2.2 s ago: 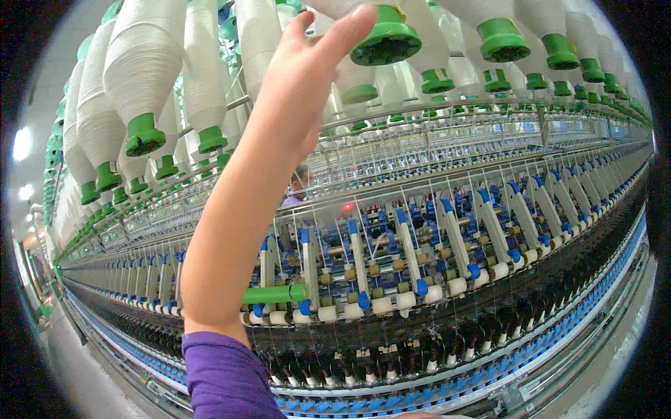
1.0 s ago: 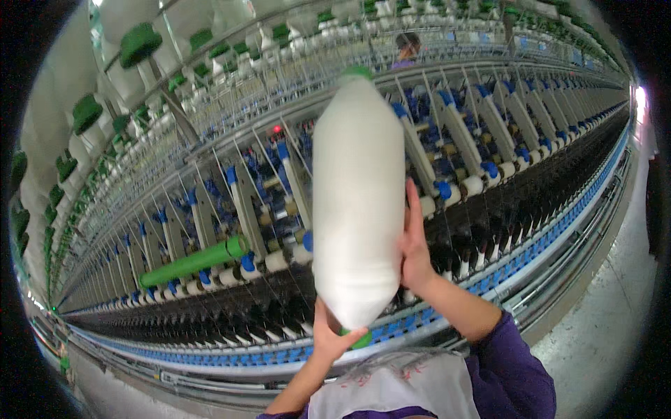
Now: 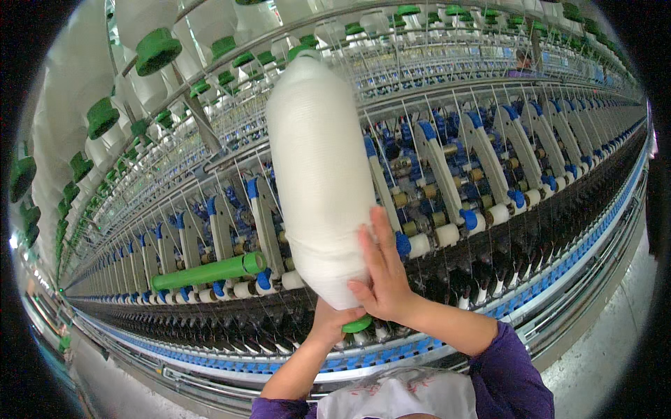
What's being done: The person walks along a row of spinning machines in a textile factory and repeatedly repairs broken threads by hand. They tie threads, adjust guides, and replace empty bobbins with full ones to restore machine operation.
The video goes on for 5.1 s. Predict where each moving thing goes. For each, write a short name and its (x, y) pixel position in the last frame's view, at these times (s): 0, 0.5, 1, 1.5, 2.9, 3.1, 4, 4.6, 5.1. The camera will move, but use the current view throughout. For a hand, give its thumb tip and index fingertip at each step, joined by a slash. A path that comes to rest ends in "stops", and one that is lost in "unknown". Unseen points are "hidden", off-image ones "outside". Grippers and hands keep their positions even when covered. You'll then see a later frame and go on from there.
full white roving bobbin with green core: (320, 180) (302, 95) outside outside outside outside (288, 2) (289, 5) hidden
white roving strand: hidden (348, 179) hidden hidden hidden hidden (303, 82) (311, 123) (345, 163)
left hand: (364, 308)/(352, 271) (322, 175)/(315, 158) (294, 39)/(283, 35) (295, 23)/(280, 19) (305, 15)/(304, 9) (316, 24)/(298, 0) (308, 14)/(299, 18) (314, 36)/(293, 33) (345, 142)/(340, 138)
right hand: (350, 281)/(363, 225) (360, 228)/(362, 218) (357, 206)/(361, 202) (357, 207)/(361, 202) outside outside (321, 100)/(320, 98) (334, 118)/(331, 113) (350, 184)/(357, 184)

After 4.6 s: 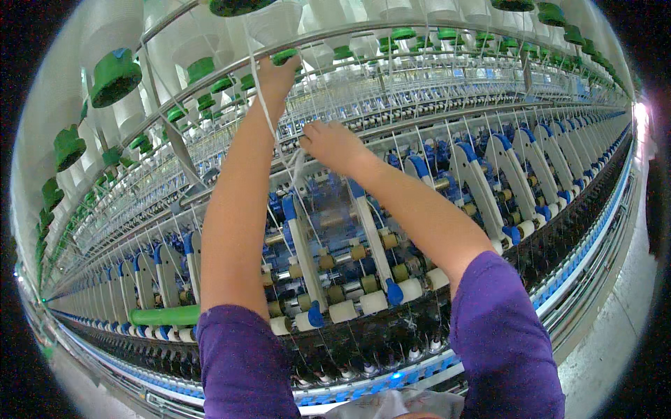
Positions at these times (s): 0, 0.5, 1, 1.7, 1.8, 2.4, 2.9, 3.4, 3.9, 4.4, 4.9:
white roving strand: (294, 157) (330, 203) (337, 200) (327, 198) (327, 198) hidden hidden hidden hidden hidden hidden
small white fiber tuft: hidden hidden hidden hidden hidden hidden hidden (364, 318) (380, 307) (395, 329) (358, 405)
left hand: (300, 59)/(278, 54) (330, 180)/(325, 173) (344, 214)/(349, 223) (338, 204)/(335, 210) (337, 209)/(335, 214) (350, 285)/(343, 283) (353, 282)/(344, 279) (352, 271)/(345, 268) (350, 272)/(344, 268) (369, 303)/(370, 289) (357, 406)/(358, 404)
right hand: (319, 151)/(315, 146) (336, 228)/(344, 226) (329, 188)/(342, 193) (325, 200)/(333, 195) (327, 202)/(333, 196) (337, 205)/(335, 201) (336, 219)/(339, 216) (382, 319)/(387, 312) (379, 307)/(384, 305) (403, 325)/(406, 322) (405, 348)/(398, 336)

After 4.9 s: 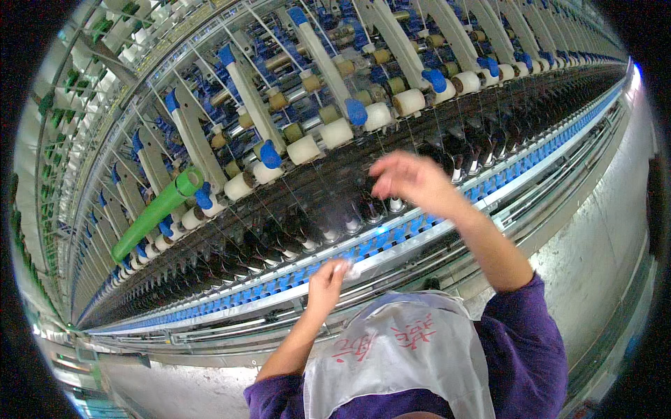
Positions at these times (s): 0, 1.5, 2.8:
left hand: (345, 270)/(347, 268) (384, 259)/(385, 258) (375, 195)/(362, 192)
right hand: (383, 183)/(373, 171) (401, 74)/(407, 69) (397, 67)/(401, 66)

